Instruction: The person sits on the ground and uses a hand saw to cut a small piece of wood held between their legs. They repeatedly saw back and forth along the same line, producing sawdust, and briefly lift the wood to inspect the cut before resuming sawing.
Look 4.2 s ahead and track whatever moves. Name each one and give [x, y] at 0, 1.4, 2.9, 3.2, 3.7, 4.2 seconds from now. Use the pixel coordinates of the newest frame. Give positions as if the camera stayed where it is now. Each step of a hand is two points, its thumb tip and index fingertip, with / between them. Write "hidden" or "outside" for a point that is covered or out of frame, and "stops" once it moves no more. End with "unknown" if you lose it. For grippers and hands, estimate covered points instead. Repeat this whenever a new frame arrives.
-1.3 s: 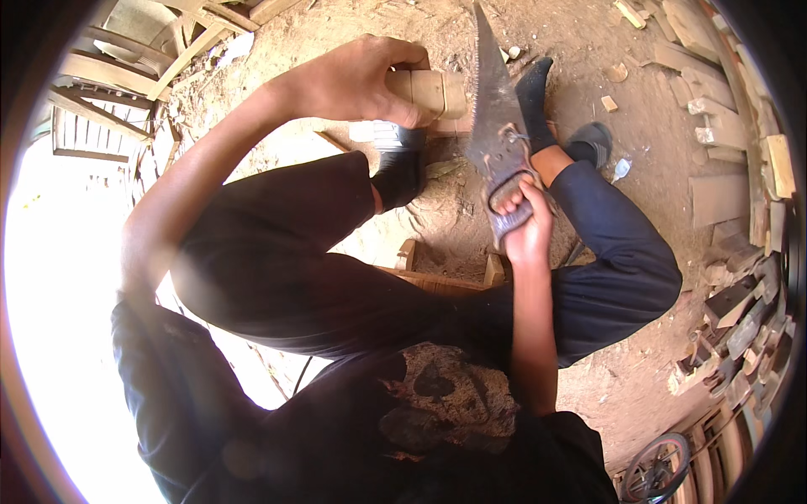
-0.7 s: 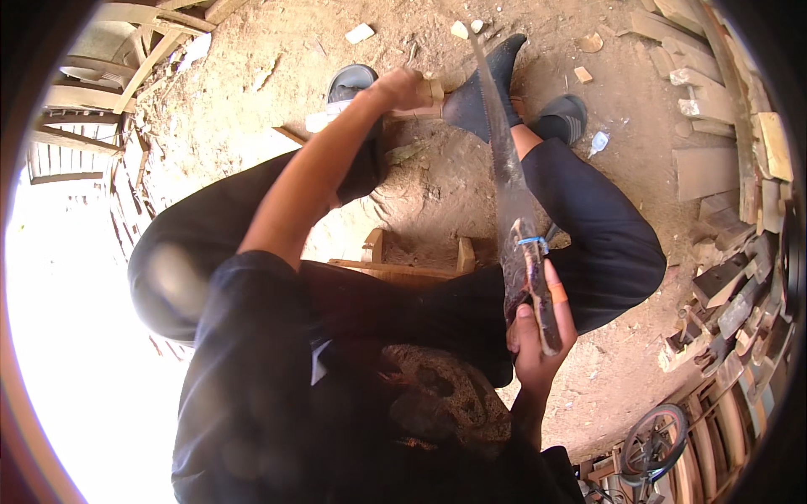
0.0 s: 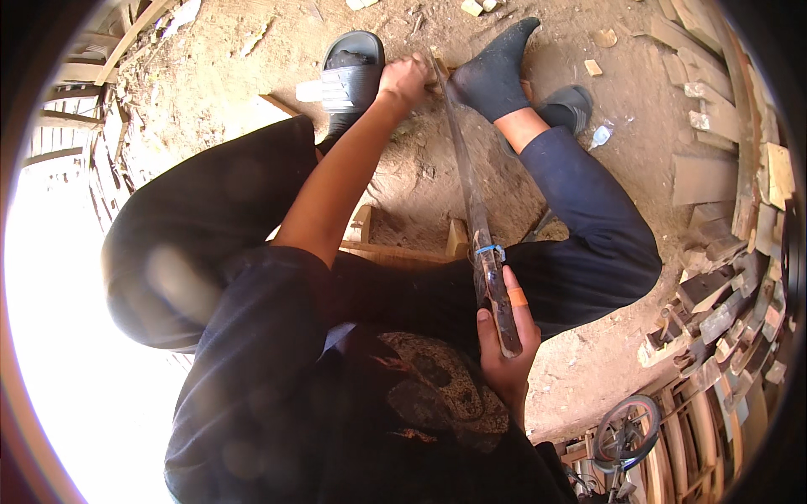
hand saw: [474, 202] [461, 210] [473, 225] [466, 207] [472, 231] [459, 200]
right hand: [483, 313]/[507, 265] [465, 307]/[488, 263] [478, 327]/[499, 283] [470, 310]/[490, 266] [474, 330]/[494, 287] [457, 304]/[483, 259]

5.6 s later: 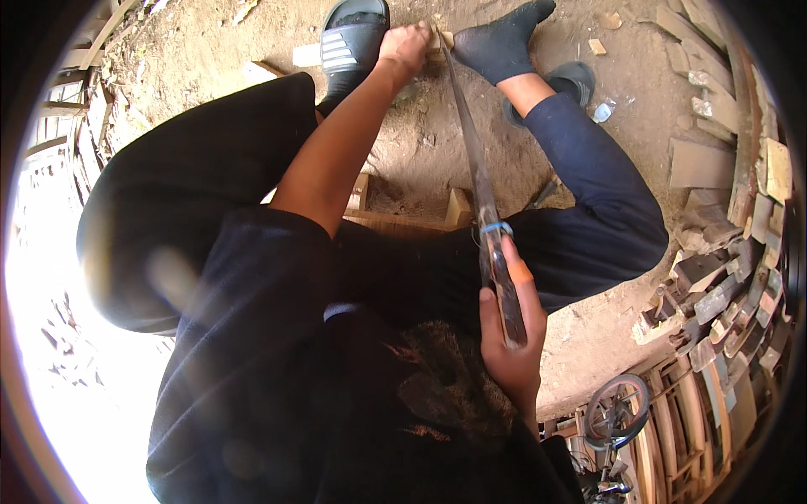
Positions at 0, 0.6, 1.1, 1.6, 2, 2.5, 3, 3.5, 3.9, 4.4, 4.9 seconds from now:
hand saw: [480, 180] [482, 182] [471, 144] [489, 196] [478, 160] [491, 183] [474, 144] [485, 197] [479, 176] [481, 193] [477, 154]
left hand: [425, 56]/[416, 34] [412, 68]/[413, 38] [413, 75]/[411, 40] [410, 64]/[407, 37] [412, 49]/[408, 38] [415, 50]/[409, 38] [420, 48]/[410, 36] [414, 54]/[407, 40] [418, 53]/[410, 40] [415, 50]/[407, 36] [418, 43]/[409, 43]
right hand: [489, 287]/[511, 234] [486, 285]/[505, 235] [477, 252]/[494, 198] [494, 299]/[518, 246] [481, 264]/[510, 210] [491, 289]/[525, 233] [472, 247]/[495, 195] [488, 290]/[513, 241] [480, 278]/[502, 228] [487, 294]/[509, 242] [487, 260]/[502, 208]

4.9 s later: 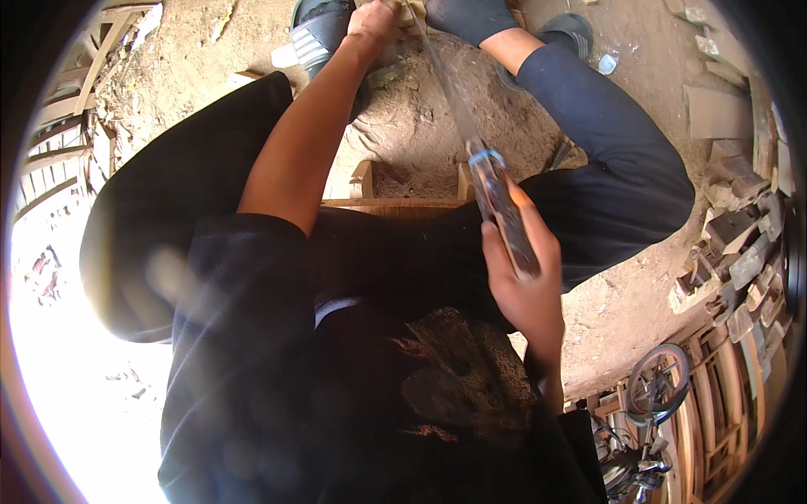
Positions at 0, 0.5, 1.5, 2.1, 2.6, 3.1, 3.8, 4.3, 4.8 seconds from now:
hand saw: [465, 122] [480, 171] [480, 162] [474, 172] [460, 117] [470, 161] [457, 118] [466, 169] [469, 164]
small wooden block: [411, 13] [402, 18] [409, 16] [403, 20] [408, 12] [395, 18] [403, 15] [386, 14] [406, 15]
left hand: [399, 23]/[391, 25] [397, 28]/[381, 26] [401, 38]/[383, 29] [392, 24]/[386, 25] [398, 27]/[388, 21] [373, 22]/[375, 20] [398, 30]/[388, 23] [389, 26]/[379, 24] [397, 32]/[400, 22]
right hand: [492, 235]/[502, 177] [495, 275]/[514, 220] [507, 275]/[520, 222] [487, 275]/[508, 215] [478, 236]/[496, 183] [490, 274]/[509, 219] [477, 238]/[483, 191] [492, 275]/[508, 222] [491, 253]/[502, 202]

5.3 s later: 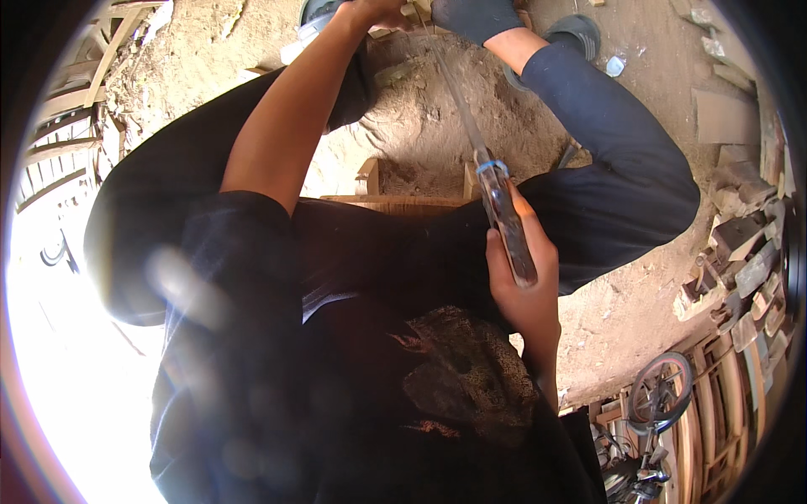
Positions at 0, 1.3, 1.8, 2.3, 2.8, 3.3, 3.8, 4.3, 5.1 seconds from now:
hand saw: [473, 131] [484, 161] [475, 155] [462, 114] [473, 159] [455, 112] [460, 126] [468, 119] [469, 164]
small wooden block: [417, 13] [429, 16] [422, 13] [421, 9] [425, 12] [421, 8] [427, 16] [434, 12] [417, 16]
left hand: [405, 34]/[402, 21] [403, 24]/[402, 16] [399, 22]/[397, 4] [400, 25]/[391, 3] [400, 17]/[398, 9] [396, 20]/[394, 12] [403, 31]/[410, 3] [411, 24]/[410, 6] [400, 27]/[389, 14]
right hand: [500, 247]/[509, 194] [506, 282]/[524, 224] [501, 265]/[520, 211] [488, 225]/[498, 170] [490, 262]/[508, 211] [478, 229]/[491, 180] [479, 227]/[493, 185] [486, 228]/[500, 177] [482, 262]/[495, 217]

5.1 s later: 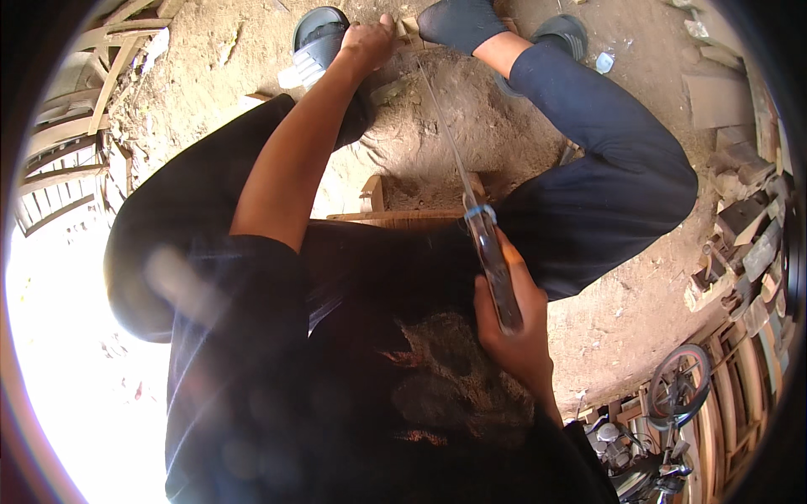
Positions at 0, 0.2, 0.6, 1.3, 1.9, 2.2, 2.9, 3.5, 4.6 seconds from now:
hand saw: [463, 171] [452, 134] [460, 150] [460, 169] [471, 168] [472, 172] [468, 172] [487, 173] [460, 138]
left hand: [390, 41]/[378, 29] [392, 38]/[379, 26] [389, 36]/[380, 25] [371, 39]/[367, 21] [367, 40]/[371, 23] [373, 47]/[380, 26] [357, 44]/[382, 31] [397, 39]/[397, 31] [387, 39]/[368, 31]
right hand: [482, 267]/[492, 222] [478, 238]/[485, 194] [481, 249]/[497, 198] [481, 259]/[495, 210] [494, 261]/[505, 212] [494, 253]/[505, 204] [490, 254]/[501, 203] [501, 277]/[521, 228] [486, 245]/[500, 189]

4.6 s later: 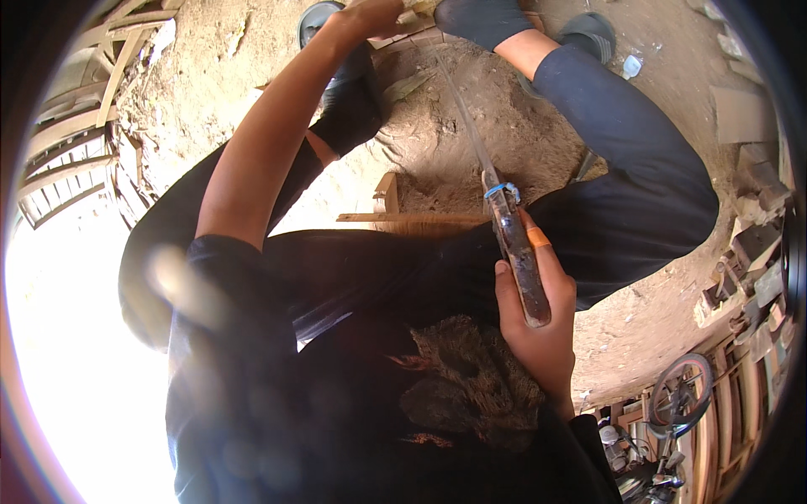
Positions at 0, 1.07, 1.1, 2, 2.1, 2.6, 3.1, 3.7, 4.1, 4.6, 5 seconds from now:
hand saw: [483, 154] [477, 146] [477, 146] [478, 139] [480, 138] [477, 136] [474, 146] [470, 151] [483, 178] [468, 150] [479, 183]
small wooden block: [417, 15] [426, 26] stops
left hand: [408, 32]/[388, 23] [403, 44]/[405, 15] [400, 42]/[401, 13] [429, 44]/[407, 17] [429, 46]/[407, 18] [421, 50]/[406, 15] [430, 48]/[402, 18] [411, 36]/[399, 19] [411, 39]/[393, 16] [407, 29]/[402, 16] [406, 26]/[400, 15]
right hand: [502, 269]/[522, 212] [496, 256]/[516, 198] [494, 256]/[514, 198] [495, 251]/[513, 195] [498, 249]/[513, 196] [492, 254]/[513, 200] [487, 253]/[512, 194] [482, 268]/[509, 208] [496, 286]/[519, 231] [494, 261]/[509, 209] [497, 292]/[516, 243]

